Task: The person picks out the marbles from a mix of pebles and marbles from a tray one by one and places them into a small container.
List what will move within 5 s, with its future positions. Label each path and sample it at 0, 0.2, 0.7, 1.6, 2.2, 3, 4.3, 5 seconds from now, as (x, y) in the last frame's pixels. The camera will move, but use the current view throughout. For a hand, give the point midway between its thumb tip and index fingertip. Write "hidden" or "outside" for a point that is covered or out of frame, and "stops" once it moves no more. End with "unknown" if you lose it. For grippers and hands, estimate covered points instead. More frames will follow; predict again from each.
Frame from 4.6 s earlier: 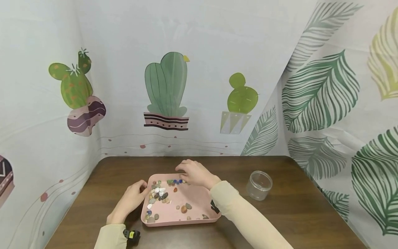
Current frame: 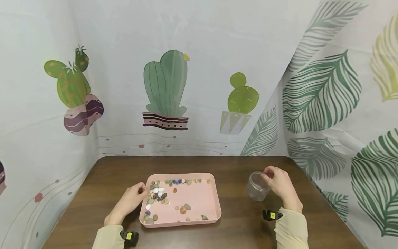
clear glass marble: (262, 174) (261, 175) (258, 181) hidden hidden hidden hidden hidden
amber marble: (209, 181) (209, 181) (209, 181) (209, 181) (209, 181) (209, 181) (210, 176) (233, 170)
right hand: (265, 176) (264, 177) (261, 182) (261, 174) (253, 168) (211, 180) (212, 181) (235, 170)

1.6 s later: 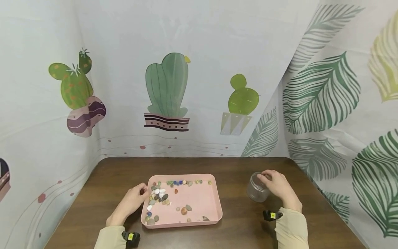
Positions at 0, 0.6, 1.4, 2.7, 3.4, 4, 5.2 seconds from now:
amber marble: (210, 183) (210, 183) (210, 183) (211, 177) (234, 170) (258, 170) (258, 183)
right hand: (261, 175) (254, 169) (211, 181) (213, 182) (236, 171) (261, 171) (261, 184)

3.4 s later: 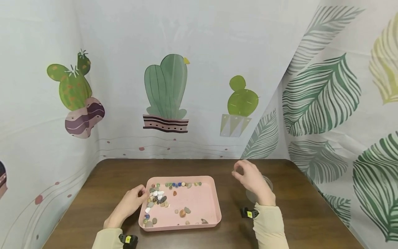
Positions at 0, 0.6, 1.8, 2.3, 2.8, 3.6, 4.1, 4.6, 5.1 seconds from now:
amber marble: (233, 172) (257, 172) (258, 185) hidden hidden hidden hidden hidden hidden
right hand: (235, 173) (261, 173) (261, 186) (261, 186) (264, 176) (220, 180) (206, 183) (202, 185) (202, 188)

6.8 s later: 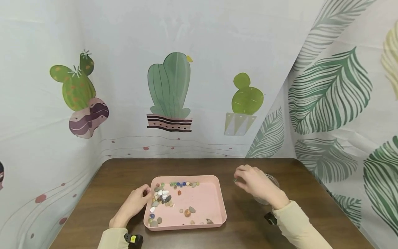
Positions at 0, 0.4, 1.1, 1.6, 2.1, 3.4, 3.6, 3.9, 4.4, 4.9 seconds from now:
green marble: (236, 180) (255, 179) (268, 181) (267, 181) (265, 183) hidden hidden hidden hidden hidden
right hand: (237, 182) (256, 182) (269, 184) (270, 184) (267, 185) (235, 175) (223, 178) (209, 179) (197, 181) (198, 185)

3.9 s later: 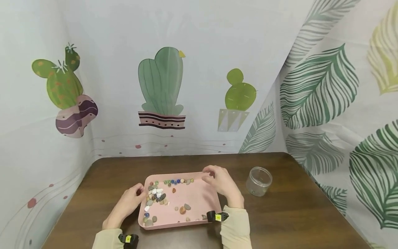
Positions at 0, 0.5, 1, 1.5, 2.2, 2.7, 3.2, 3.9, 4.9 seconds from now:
yellow-green marble: (192, 181) (192, 181) (192, 180) (192, 180) (197, 179) (209, 177) (227, 173) (255, 169) (256, 176)
right hand: (204, 176) (192, 178) (193, 182) (196, 183) (198, 183) (210, 179) (229, 175) (257, 170) (259, 178)

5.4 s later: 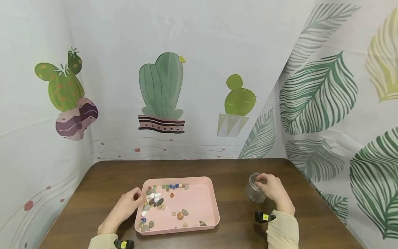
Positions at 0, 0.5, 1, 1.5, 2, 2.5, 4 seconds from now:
yellow-green marble: (256, 183) (257, 188) (259, 194) (261, 200) stops
red marble: (149, 187) (149, 187) (149, 187) (149, 187) (149, 187) (149, 187) (171, 181)
right hand: (258, 183) (260, 177) (245, 171) (210, 177) (172, 188) (154, 200) (174, 188)

